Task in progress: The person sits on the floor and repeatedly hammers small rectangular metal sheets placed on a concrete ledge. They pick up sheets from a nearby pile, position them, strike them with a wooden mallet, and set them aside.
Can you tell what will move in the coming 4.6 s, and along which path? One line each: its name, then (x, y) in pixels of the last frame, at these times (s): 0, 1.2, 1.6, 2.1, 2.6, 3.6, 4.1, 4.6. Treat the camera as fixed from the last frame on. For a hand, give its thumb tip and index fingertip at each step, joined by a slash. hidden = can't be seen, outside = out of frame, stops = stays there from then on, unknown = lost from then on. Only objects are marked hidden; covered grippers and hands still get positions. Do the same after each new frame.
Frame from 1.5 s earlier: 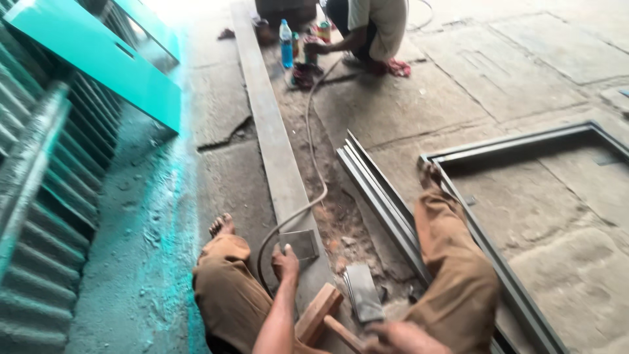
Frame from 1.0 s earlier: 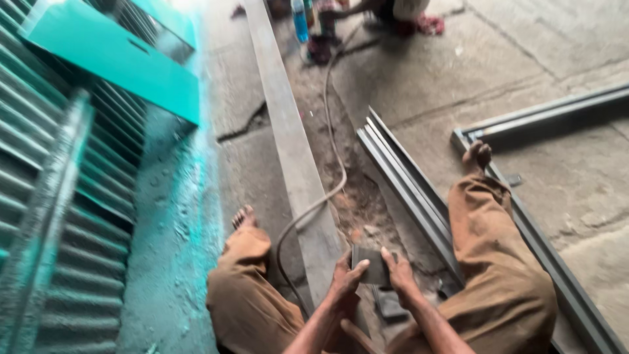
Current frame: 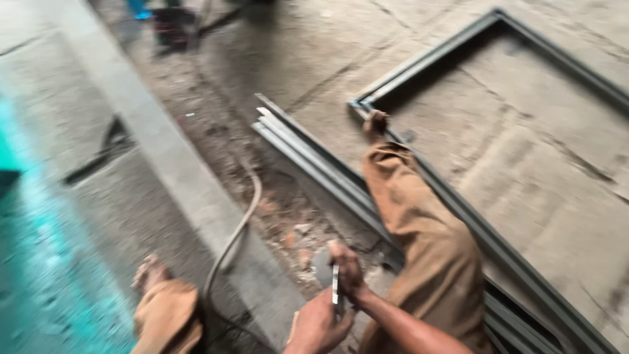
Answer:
metal sheet with two folded edges: (337, 291) (337, 286) (337, 292) (341, 288) (339, 290) (328, 299) (335, 297) (337, 272)
left hand: (351, 315)/(341, 297) (348, 311)/(341, 298) (350, 313)/(345, 299) (355, 307)/(342, 295) (348, 304)/(343, 293) (346, 313)/(340, 304) (344, 313)/(345, 304) (327, 300)/(317, 284)
right hand: (336, 247)/(333, 262) (337, 246)/(334, 261) (340, 250)/(336, 261) (343, 250)/(340, 260) (337, 250)/(337, 262) (328, 259)/(330, 264) (335, 256)/(335, 270) (347, 248)/(349, 255)

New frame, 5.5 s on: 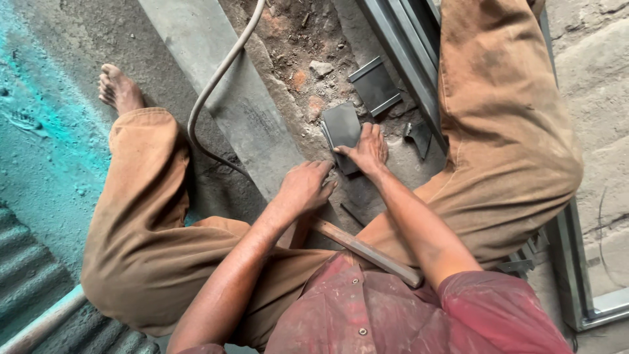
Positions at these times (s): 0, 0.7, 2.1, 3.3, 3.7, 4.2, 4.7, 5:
flat rectangular metal sheet: (343, 133) (345, 139) (241, 170) (230, 195) (231, 192) (228, 193) (205, 184) (202, 180)
wooden mallet: (316, 224) (316, 224) (314, 228) (259, 161) (278, 163) (285, 173) (292, 145) (392, 214)
left hand: (335, 183)/(328, 167) (333, 180)/(330, 164) (229, 136)/(212, 131) (255, 152)/(237, 136) (254, 149)/(231, 131) (254, 148)/(236, 132) (219, 139)/(213, 135) (232, 145)/(222, 138)
right hand: (334, 150)/(363, 127) (346, 126)/(374, 109) (331, 250)/(342, 233) (321, 183)/(322, 163) (336, 198)/(337, 172) (332, 197)/(336, 171) (341, 191)/(342, 173) (337, 202)/(346, 176)

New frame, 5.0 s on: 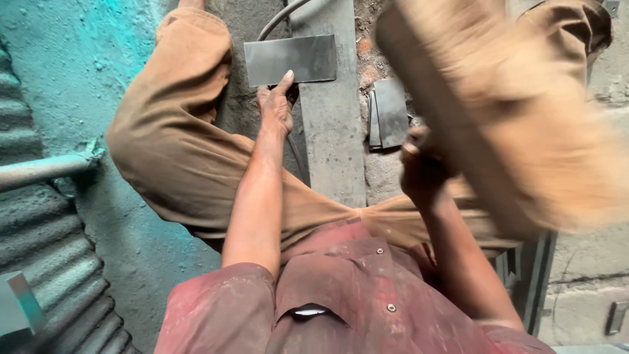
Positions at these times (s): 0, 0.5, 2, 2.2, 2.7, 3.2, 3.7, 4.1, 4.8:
flat rectangular metal sheet: (290, 60) (291, 58) (291, 55) (301, 59) (312, 58) stops
wooden mallet: (482, 128) (357, 69) (354, 80) (394, 73) (536, 76) (422, 85) (418, 121) (548, 128) (407, 71)
left hand: (291, 70)/(280, 63) (292, 69)/(281, 66) (283, 56)/(236, 42) (296, 64)/(278, 55) (310, 62)/(293, 53) stops
right hand: (401, 131)/(422, 108) (378, 124)/(390, 104) (374, 145)/(387, 122) (383, 144)/(389, 140) (464, 134)/(471, 137) (393, 141)/(400, 138) (411, 112)/(421, 112) (532, 110)/(521, 118) (388, 124)/(388, 127)

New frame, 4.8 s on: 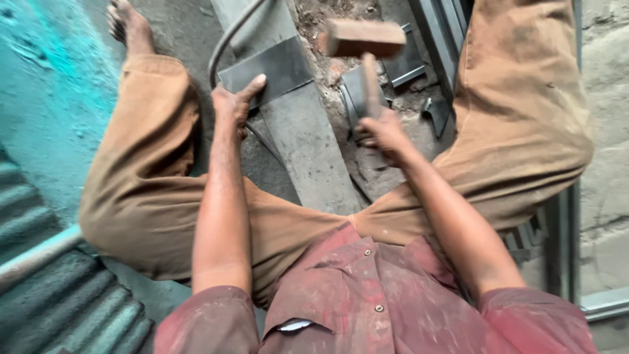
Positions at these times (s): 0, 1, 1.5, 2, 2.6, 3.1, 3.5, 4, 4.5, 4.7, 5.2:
flat rectangular metal sheet: (266, 74) hidden hidden hidden (251, 84) (264, 79) (255, 83) (251, 84) (252, 82) (254, 80) (256, 76)
wooden mallet: (368, 55) (320, 83) hidden hidden (356, 52) (503, 79) (500, 74) (437, 52) (413, 40) (482, 117) (476, 79)
right hand: (364, 116)/(364, 118) (321, 140)/(325, 136) (308, 156)/(311, 151) (302, 164)/(302, 155) (345, 145)/(341, 139) (387, 102)/(389, 105) (456, 95)/(426, 120) (375, 121)/(380, 119) (366, 121)/(366, 122) (360, 96)/(363, 100) (469, 77)/(425, 75)

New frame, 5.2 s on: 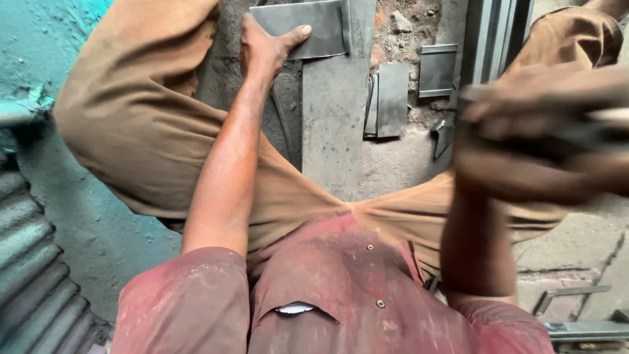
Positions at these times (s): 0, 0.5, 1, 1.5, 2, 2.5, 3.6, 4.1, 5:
flat rectangular metal sheet: (300, 29) (299, 29) (297, 30) (299, 30) (301, 28) (307, 18) (319, 30) (319, 30) (324, 38)
wooden mallet: (580, 136) (586, 137) (590, 149) (529, 138) (377, 32) (433, 77) (621, 152) (559, 117) (443, 64)
left hand: (307, 31)/(259, 17) (306, 31)/(258, 18) (304, 30)/(257, 17) (305, 29)/(259, 17) (306, 28)/(260, 18) (303, 9)/outside (319, 37)/(305, 23) (320, 34)/(306, 26) (287, 53)/(304, 45)
right hand: (576, 131)/(526, 110) (605, 138)/(560, 114) (502, 158)/(482, 143) (409, 151)/(409, 128) (372, 85)/(377, 100) (402, 141)/(394, 150) (628, 147)/outside (503, 123)/(504, 129) (388, 132)/(396, 125)

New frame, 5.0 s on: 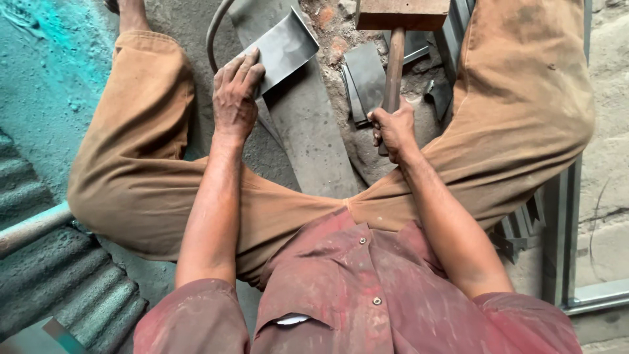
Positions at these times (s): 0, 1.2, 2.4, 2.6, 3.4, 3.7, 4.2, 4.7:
flat rectangular metal sheet: (275, 54) (262, 61) (265, 62) (268, 61) (268, 61) (266, 59) stops
wooden mallet: (399, 28) outside (533, 24) (297, 34) (581, 68) (359, 38) (322, 13) (337, 38)
left hand: (249, 81)/(260, 68) (265, 63)/(243, 61) (271, 58)/(246, 57) (270, 59)/(248, 58) (268, 57)/(247, 58) (265, 55)/(241, 56) (264, 57)/(241, 57) (261, 52)/(237, 53)
right hand: (372, 114)/(378, 104) (388, 76)/(390, 85) (379, 85)/(393, 78) (344, 80)/(356, 70) (454, 113)/(429, 91) (367, 131)/(372, 125) (348, 96)/(357, 99) (358, 125)/(367, 127)

